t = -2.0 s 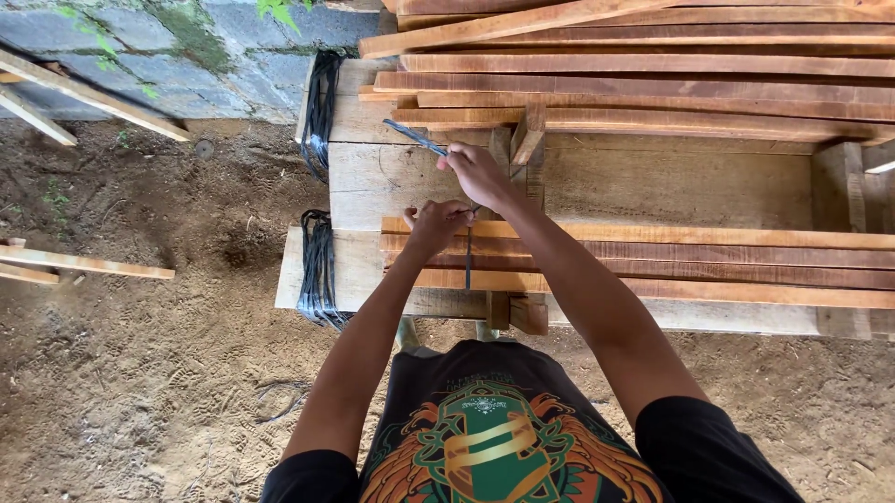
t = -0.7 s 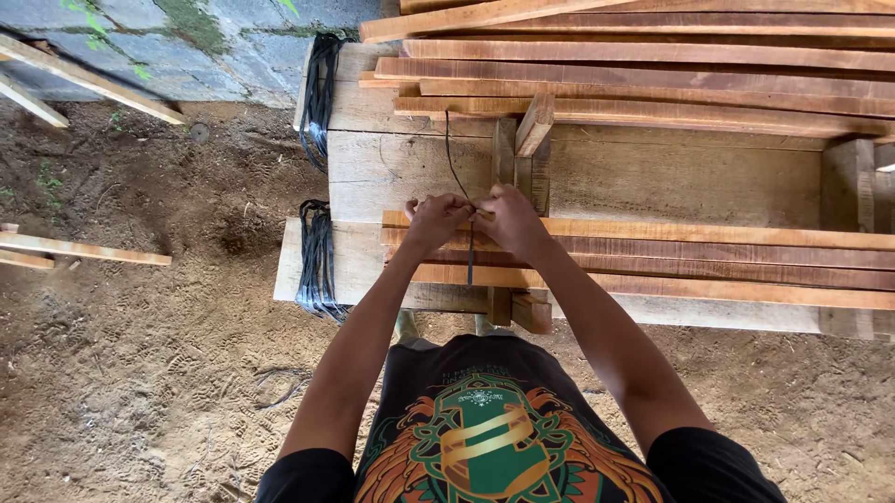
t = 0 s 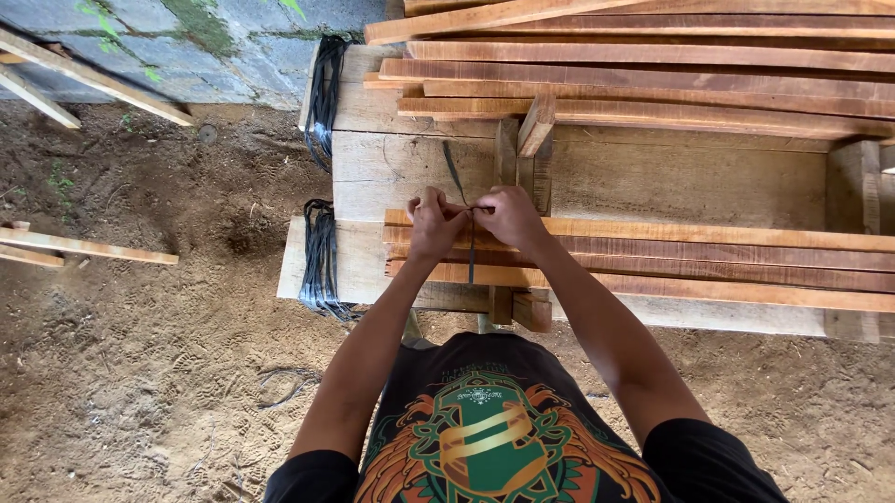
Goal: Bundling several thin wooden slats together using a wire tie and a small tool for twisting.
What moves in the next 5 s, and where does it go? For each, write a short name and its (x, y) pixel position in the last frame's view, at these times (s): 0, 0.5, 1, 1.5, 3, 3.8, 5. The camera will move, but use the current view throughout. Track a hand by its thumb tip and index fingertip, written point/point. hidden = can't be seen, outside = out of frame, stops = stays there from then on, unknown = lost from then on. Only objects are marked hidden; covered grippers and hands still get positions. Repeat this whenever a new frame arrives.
bundle of wooden slats: (657, 258) (657, 258) (657, 258) (657, 258) (657, 258) (655, 270) (677, 211)
black tie strap: (471, 233) (474, 237) (473, 238) (473, 234) (470, 229) (460, 265) hidden
left hand: (468, 217)/(445, 206) (466, 219)/(451, 207) (468, 218)/(465, 213) (474, 219)/(467, 214) (465, 239)/(463, 244) (377, 221)/(381, 234) (312, 261)/(310, 261)
right hand: (474, 207)/(473, 209) (477, 212)/(482, 217) (480, 212)/(489, 213) (479, 210)/(492, 207) (471, 175)/(464, 170) (424, 214)/(455, 238) (426, 254)/(431, 221)

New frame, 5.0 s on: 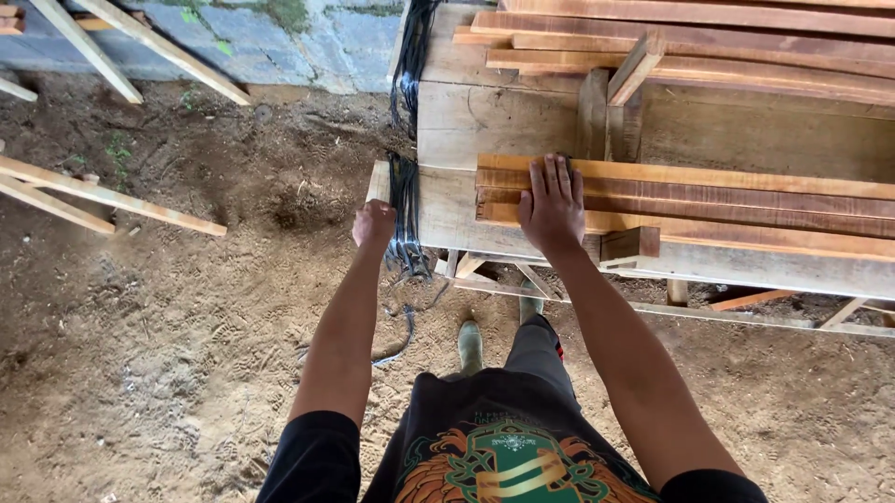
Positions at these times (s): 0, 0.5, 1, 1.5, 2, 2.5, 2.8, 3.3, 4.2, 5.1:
black tie strap: hidden hidden (462, 130) (715, 201) (865, 199) outside outside outside outside outside
left hand: (392, 211)/(389, 212) (395, 192)/(387, 187) (467, 132)/(464, 128) (607, 149)/(617, 156) (832, 177)/(831, 182) (861, 220)/(849, 192) outside (885, 271)/outside (844, 299)/(853, 287) (849, 285)/(869, 280)
right hand: (525, 191)/(533, 159) (525, 193)/(533, 160) (471, 194)/(463, 179) (822, 265)/(818, 255) (893, 229)/(874, 233) outside outside outside/(889, 170) outside/(893, 196) outside/(890, 188)

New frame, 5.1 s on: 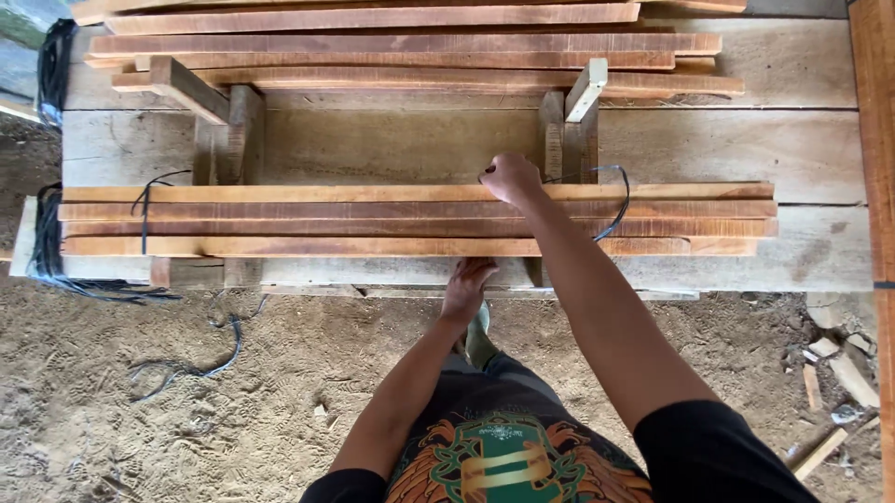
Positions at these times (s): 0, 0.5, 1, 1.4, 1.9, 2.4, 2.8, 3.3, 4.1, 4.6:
black tie strap: (545, 180) (478, 294) (491, 203) (486, 219) (487, 204) (481, 202) (496, 208) (506, 186) (503, 196) (488, 196)
left hand: (487, 276)/(501, 271) (482, 333)/(491, 326) (489, 291)/(501, 273) (491, 172)/(502, 182) (500, 145)/(495, 156) (487, 152)/(493, 169) (486, 151)/(506, 156) (476, 174)/(486, 171) (481, 180)/(490, 186) (464, 202)/(471, 209)
right hand: (487, 185)/(493, 187) (477, 203)/(497, 211) (510, 163)/(517, 185) (508, 106)/(496, 115) (497, 142)/(497, 136) (508, 158)/(507, 156) (507, 160)/(496, 147) (517, 131)/(512, 128) (505, 126)/(498, 131) (495, 130)/(489, 135)

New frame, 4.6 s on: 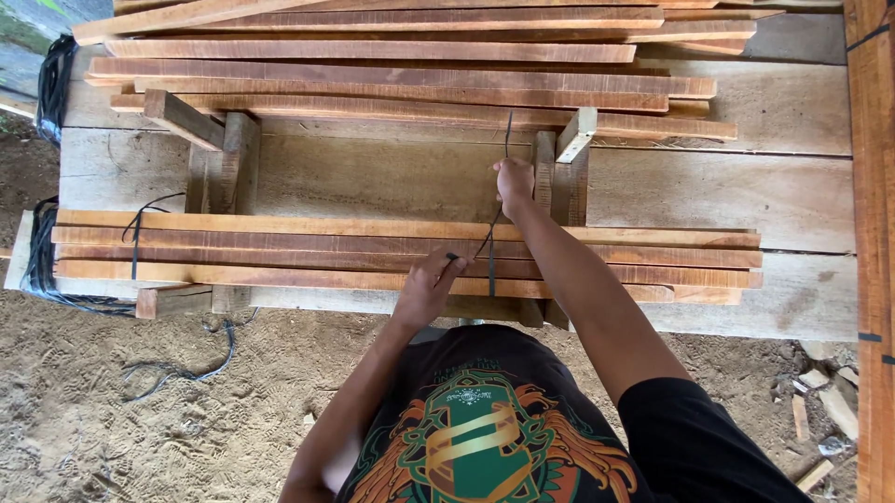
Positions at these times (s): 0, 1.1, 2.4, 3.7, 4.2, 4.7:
black tie strap: (491, 238) (496, 233) (489, 225) (498, 255) stops
left hand: (466, 254)/(473, 259) (484, 200)/(496, 217) (482, 221)/(492, 233) (486, 235)/(493, 231) (480, 236)/(490, 260) (481, 239)/(487, 266)
right hand: (501, 163)/(495, 167) (499, 151)/(507, 161) (482, 154)/(487, 162) (467, 178)/(476, 189) (480, 179)/(485, 187) (484, 177)/(485, 190)

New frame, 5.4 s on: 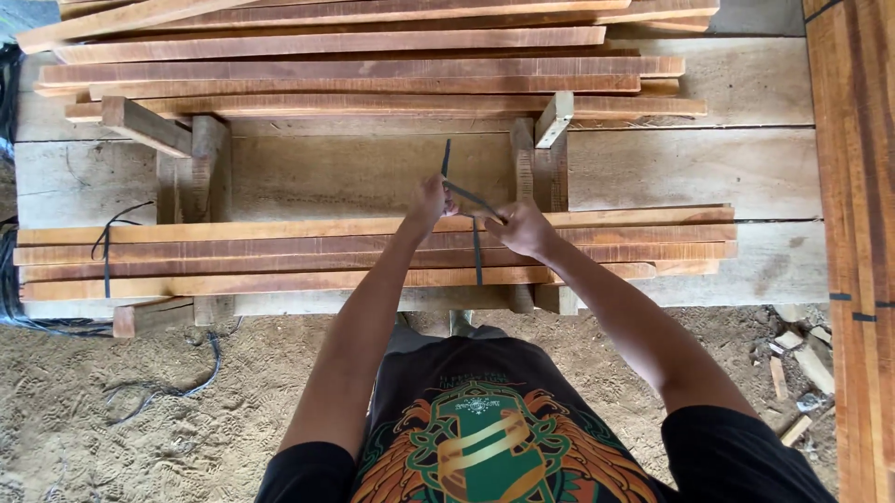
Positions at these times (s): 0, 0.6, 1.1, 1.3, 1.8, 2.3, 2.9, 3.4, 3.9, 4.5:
left hand: (445, 174)/(445, 189) (460, 216)/(457, 216) (466, 201)/(465, 212) (469, 204)/(467, 220) (478, 214)/(474, 212) (477, 211)/(469, 204) (479, 207)/(468, 208) (472, 208)/(466, 211) (472, 220)/(469, 219) (470, 217)/(448, 209)
right hand: (482, 223)/(480, 222) (486, 236)/(490, 235) (480, 237)/(488, 247) (484, 220)/(487, 225) (463, 154)/(463, 161) (479, 210)/(490, 190) (480, 213)/(478, 204) (470, 221)/(469, 215) stops

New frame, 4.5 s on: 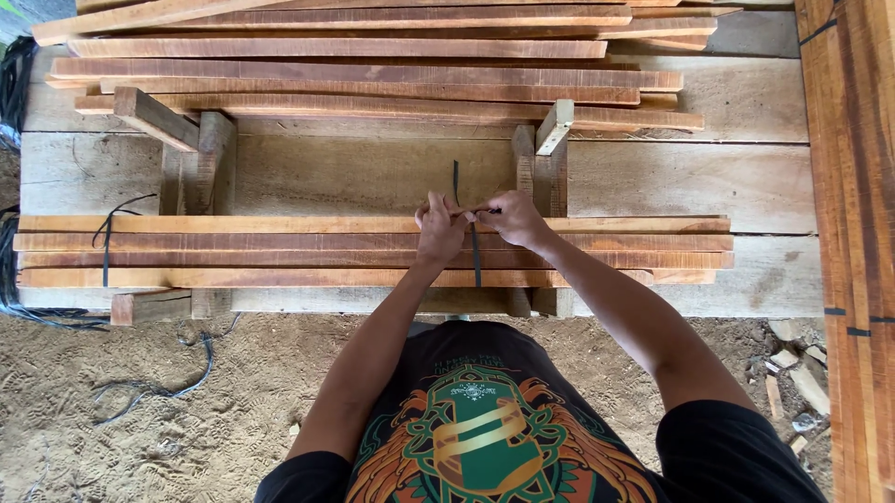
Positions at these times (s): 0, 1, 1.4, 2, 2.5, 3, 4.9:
bundle of wooden slats: (375, 251) (375, 251) (375, 251) (375, 251) (375, 251) (357, 257) (372, 160)
black tie strap: (106, 240) (106, 240) (106, 240) (106, 240) (106, 240) (106, 240) (53, 153)
black tie strap: (474, 238) (471, 234) (474, 238) (475, 237) (465, 232) (441, 194) (471, 203)
left hand: (472, 217)/(451, 208) (462, 212)/(453, 204) (482, 221)/(463, 215) (470, 216)/(465, 223) (457, 234)/(453, 238) (312, 252)/(308, 229) (260, 189)/(231, 169)
right hand: (477, 221)/(474, 218) (476, 212)/(479, 212) (474, 210)/(481, 206) (462, 195)/(478, 200) (463, 186)/(469, 186) (435, 207)/(447, 193) (450, 183)/(473, 151)

